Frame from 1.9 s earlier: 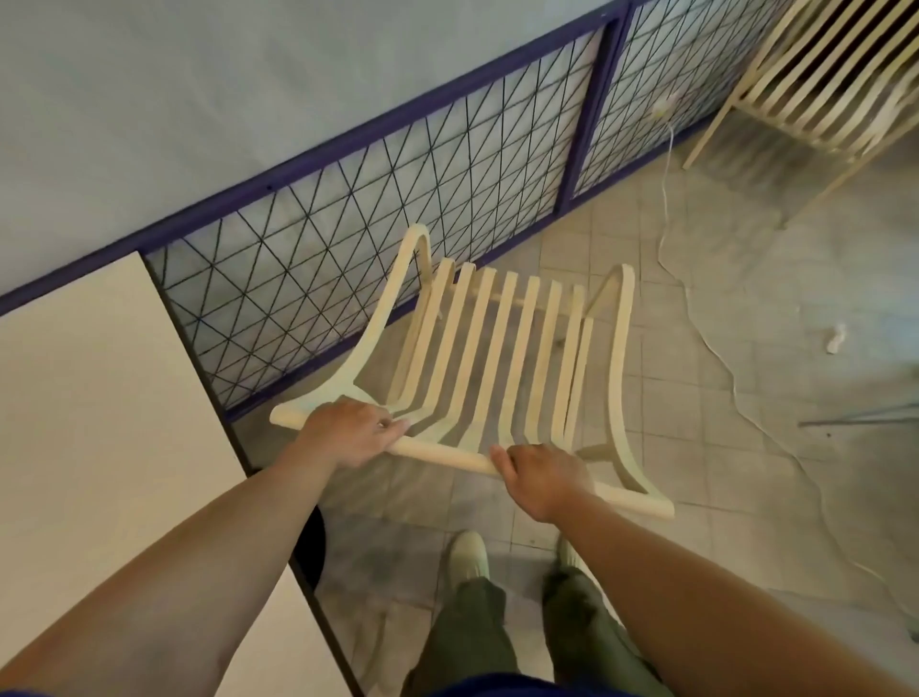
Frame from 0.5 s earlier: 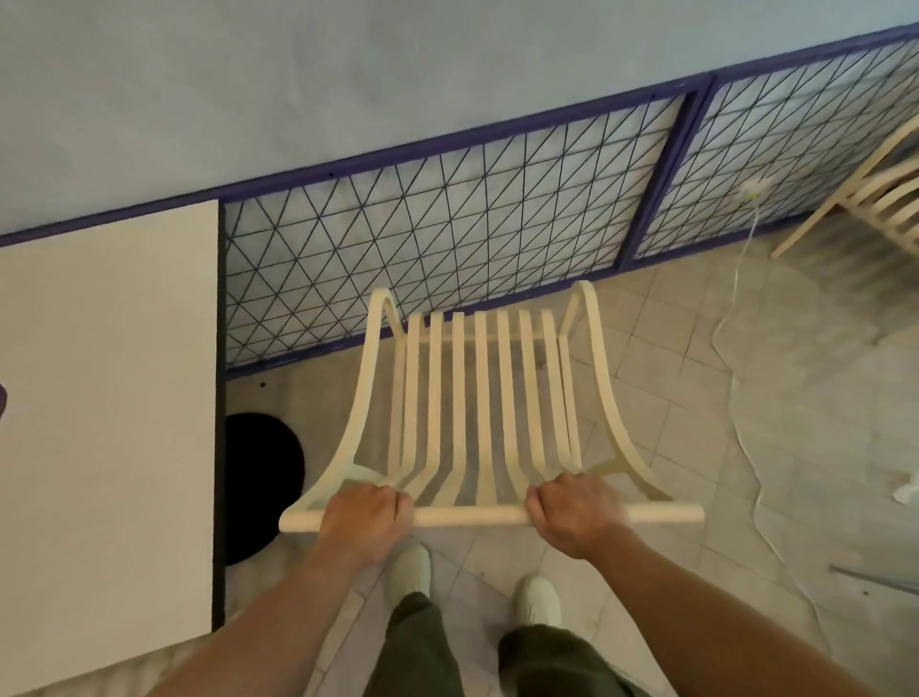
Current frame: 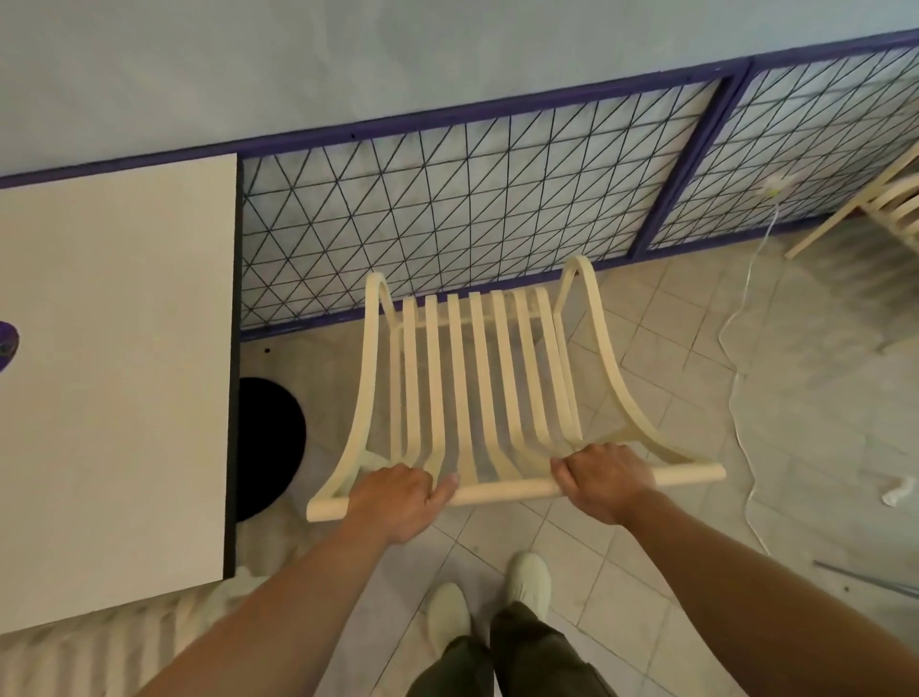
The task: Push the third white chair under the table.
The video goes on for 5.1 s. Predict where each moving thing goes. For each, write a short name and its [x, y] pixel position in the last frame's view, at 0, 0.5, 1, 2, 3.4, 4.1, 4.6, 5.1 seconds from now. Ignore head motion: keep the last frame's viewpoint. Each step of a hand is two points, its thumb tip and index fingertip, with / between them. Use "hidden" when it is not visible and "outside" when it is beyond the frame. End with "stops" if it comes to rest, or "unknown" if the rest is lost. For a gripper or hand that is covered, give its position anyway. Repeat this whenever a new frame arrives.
white slatted armchair: [485, 402] [497, 400] [521, 396] [525, 396] [566, 377] [547, 385] [558, 369] [571, 351]
left hand: [457, 483]/[423, 504] [395, 543]/[403, 503] [427, 568]/[432, 524] [560, 496]/[516, 512] [630, 466]/[578, 495] [598, 478]/[568, 496] [614, 465]/[584, 478] [644, 427]/[620, 452]
right hand: [552, 459]/[570, 478] [581, 456]/[590, 478] [605, 439]/[621, 457] [629, 421]/[637, 416] [673, 401]/[666, 377] [672, 380]/[655, 374] [676, 364]/[654, 357] [671, 322]/[651, 320]

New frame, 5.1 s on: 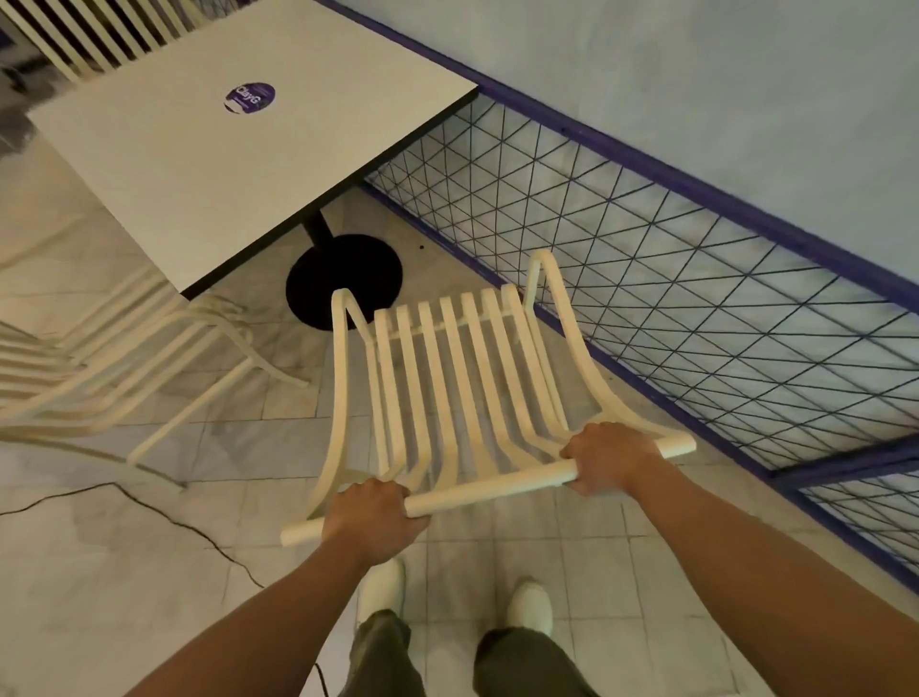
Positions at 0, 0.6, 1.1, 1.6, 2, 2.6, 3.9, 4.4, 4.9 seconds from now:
white slatted armchair: [462, 402] [457, 397] [453, 394] [481, 385] [511, 368] [514, 360] [553, 306] stops
left hand: [429, 509]/[405, 506] [442, 514]/[422, 507] [440, 515]/[422, 505] [472, 507]/[451, 500] [522, 486]/[495, 482] [541, 469]/[514, 466] [599, 399]/[571, 406] [601, 396]/[572, 403] [601, 405]/[577, 402]
right hand: [566, 483]/[566, 468] [575, 474]/[573, 458] [592, 470]/[564, 449] [621, 451]/[590, 436] [653, 407]/[626, 403] [666, 385]/[634, 382] [685, 301]/[661, 308] stops

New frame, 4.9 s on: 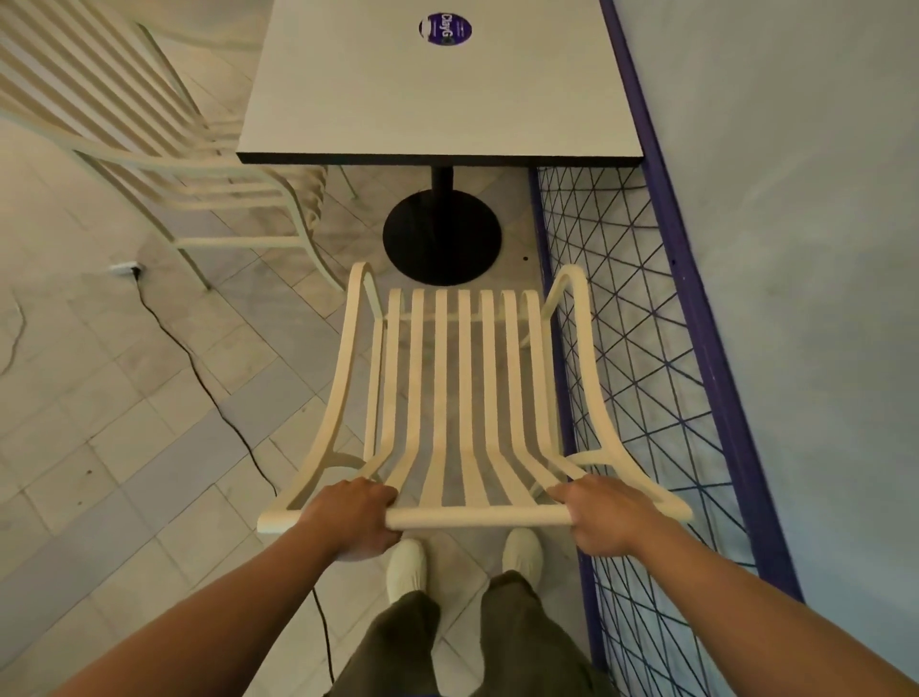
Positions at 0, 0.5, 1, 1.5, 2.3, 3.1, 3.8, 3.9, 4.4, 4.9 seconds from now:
white slatted armchair: [467, 407] [475, 418] [475, 425] [478, 432] [483, 341] [478, 325] [480, 316] [480, 317] [480, 332] [480, 335]
left hand: [403, 533]/[398, 509] [432, 547]/[424, 529] [390, 559]/[425, 510] [396, 553]/[440, 504] [422, 390]/[451, 365] [413, 362]/[440, 342] [415, 355]/[446, 332] [415, 355]/[446, 332] [417, 376]/[444, 353] [413, 382]/[445, 350]
right hand: [573, 530]/[552, 507] [617, 536]/[572, 500] [633, 542]/[571, 499] [650, 541]/[578, 498] [638, 379]/[581, 360] [606, 359]/[567, 340] [611, 340]/[575, 327] [611, 340]/[574, 327] [613, 362]/[578, 348] [625, 365]/[576, 339]

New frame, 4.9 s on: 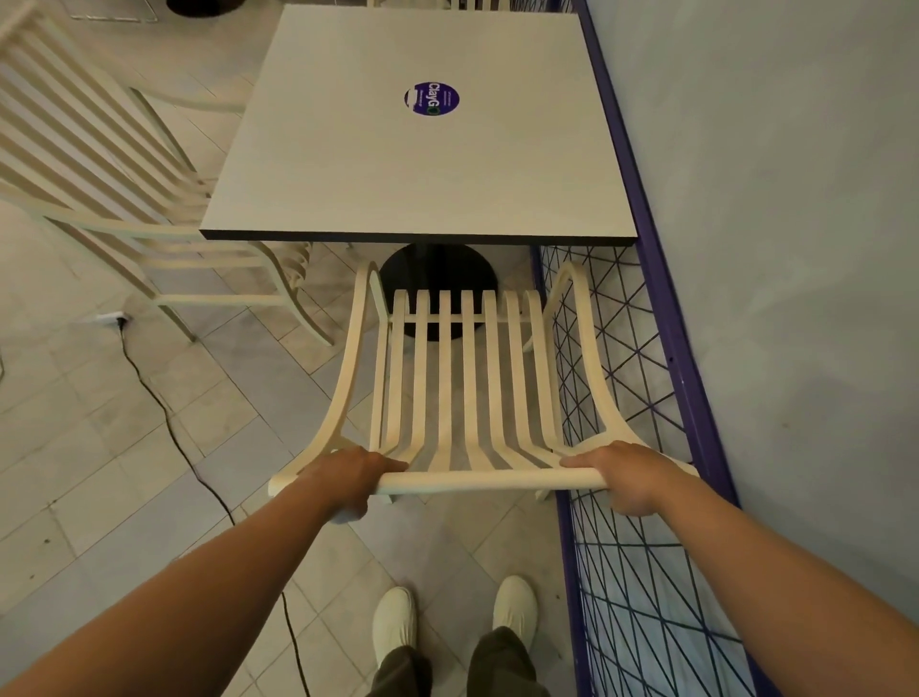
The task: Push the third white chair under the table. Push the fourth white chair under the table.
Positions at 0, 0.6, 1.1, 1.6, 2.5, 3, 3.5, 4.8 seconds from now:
white slatted armchair: [468, 402] [470, 405] [474, 385] [475, 386] [460, 375] [407, 364] stops
left hand: [368, 503]/[408, 461] [372, 505]/[413, 464] [378, 474]/[416, 439] [380, 474]/[416, 443] [313, 461]/[310, 428] [139, 482]/[143, 450] [26, 370]/[35, 359] outside
right hand: [613, 494]/[558, 454] [614, 492]/[561, 457] [614, 460]/[562, 438] [617, 464]/[565, 438] [424, 442]/[415, 415] [210, 427]/[214, 401] [103, 323]/[116, 307] outside

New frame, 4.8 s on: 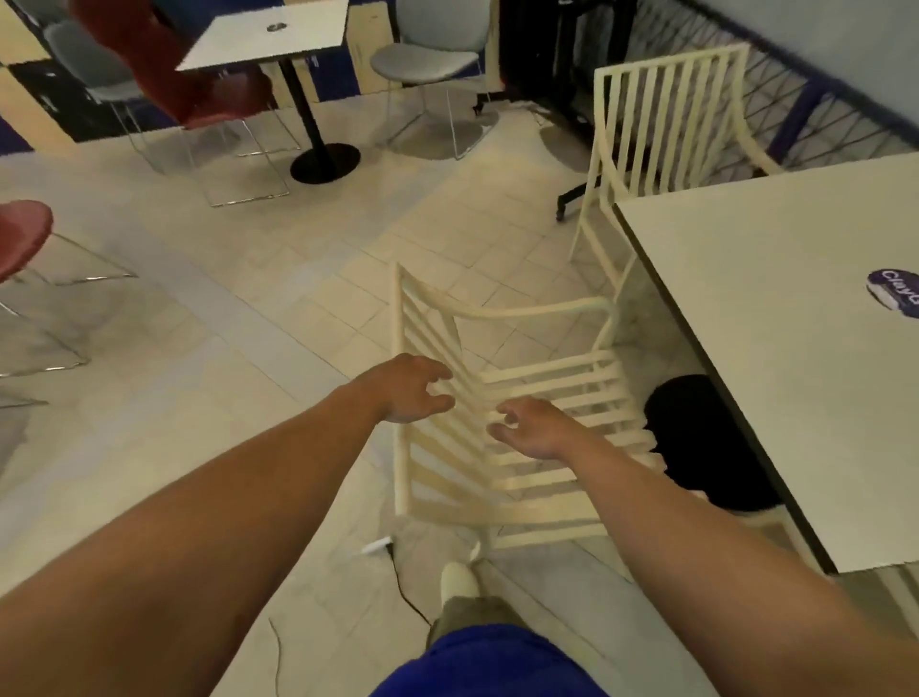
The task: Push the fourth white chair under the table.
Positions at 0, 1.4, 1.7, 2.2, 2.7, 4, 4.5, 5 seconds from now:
white slatted armchair: [503, 417] [501, 407] [504, 409] [526, 403] [532, 401] [550, 392] stops
left hand: [454, 397]/[449, 370] [400, 317]/[425, 339] [403, 316]/[427, 341] [428, 310]/[449, 339] [434, 307]/[457, 335] [452, 298]/[479, 324] [452, 292]/[477, 323] [447, 292]/[471, 321]
right hand: [486, 427]/[499, 408] [401, 409]/[427, 392] [406, 412]/[429, 393] [437, 411]/[458, 390] [440, 425]/[462, 389] [467, 411]/[489, 381] [470, 420]/[489, 392] [463, 429]/[488, 397]

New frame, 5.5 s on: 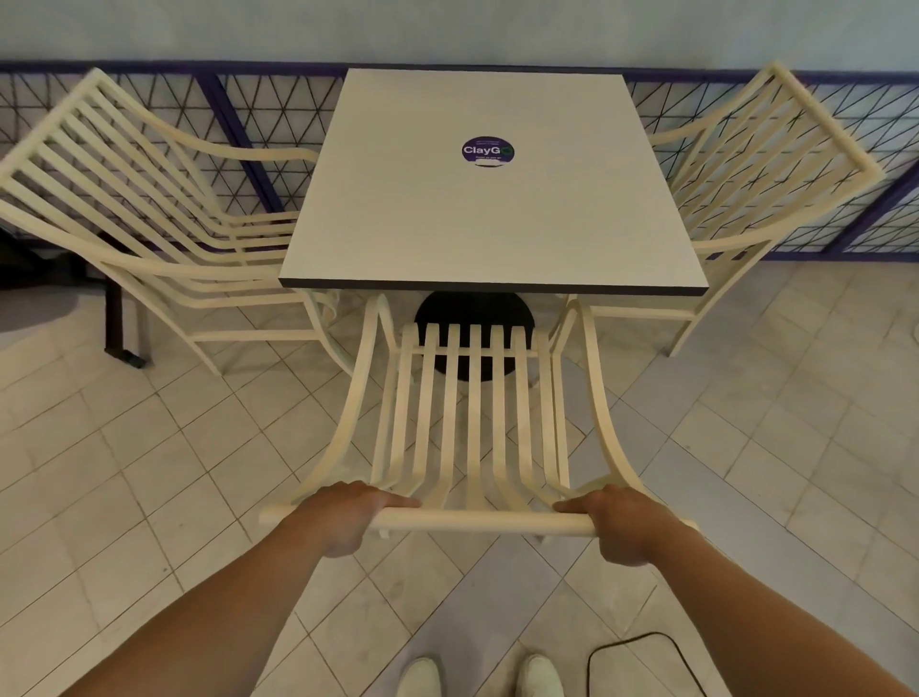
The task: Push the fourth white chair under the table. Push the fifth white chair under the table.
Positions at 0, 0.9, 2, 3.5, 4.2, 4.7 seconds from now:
white slatted armchair: [472, 437] [478, 424] [484, 408] [479, 387] stops
left hand: [352, 518]/[424, 493] [364, 502]/[431, 478] [369, 479]/[430, 460] [423, 585]/[421, 498] outside/[316, 673] outside
right hand: [597, 536]/[550, 499] [612, 514]/[564, 482] [610, 495]/[568, 464] [576, 560]/[569, 496] [426, 680]/[420, 591] outside/[87, 690]

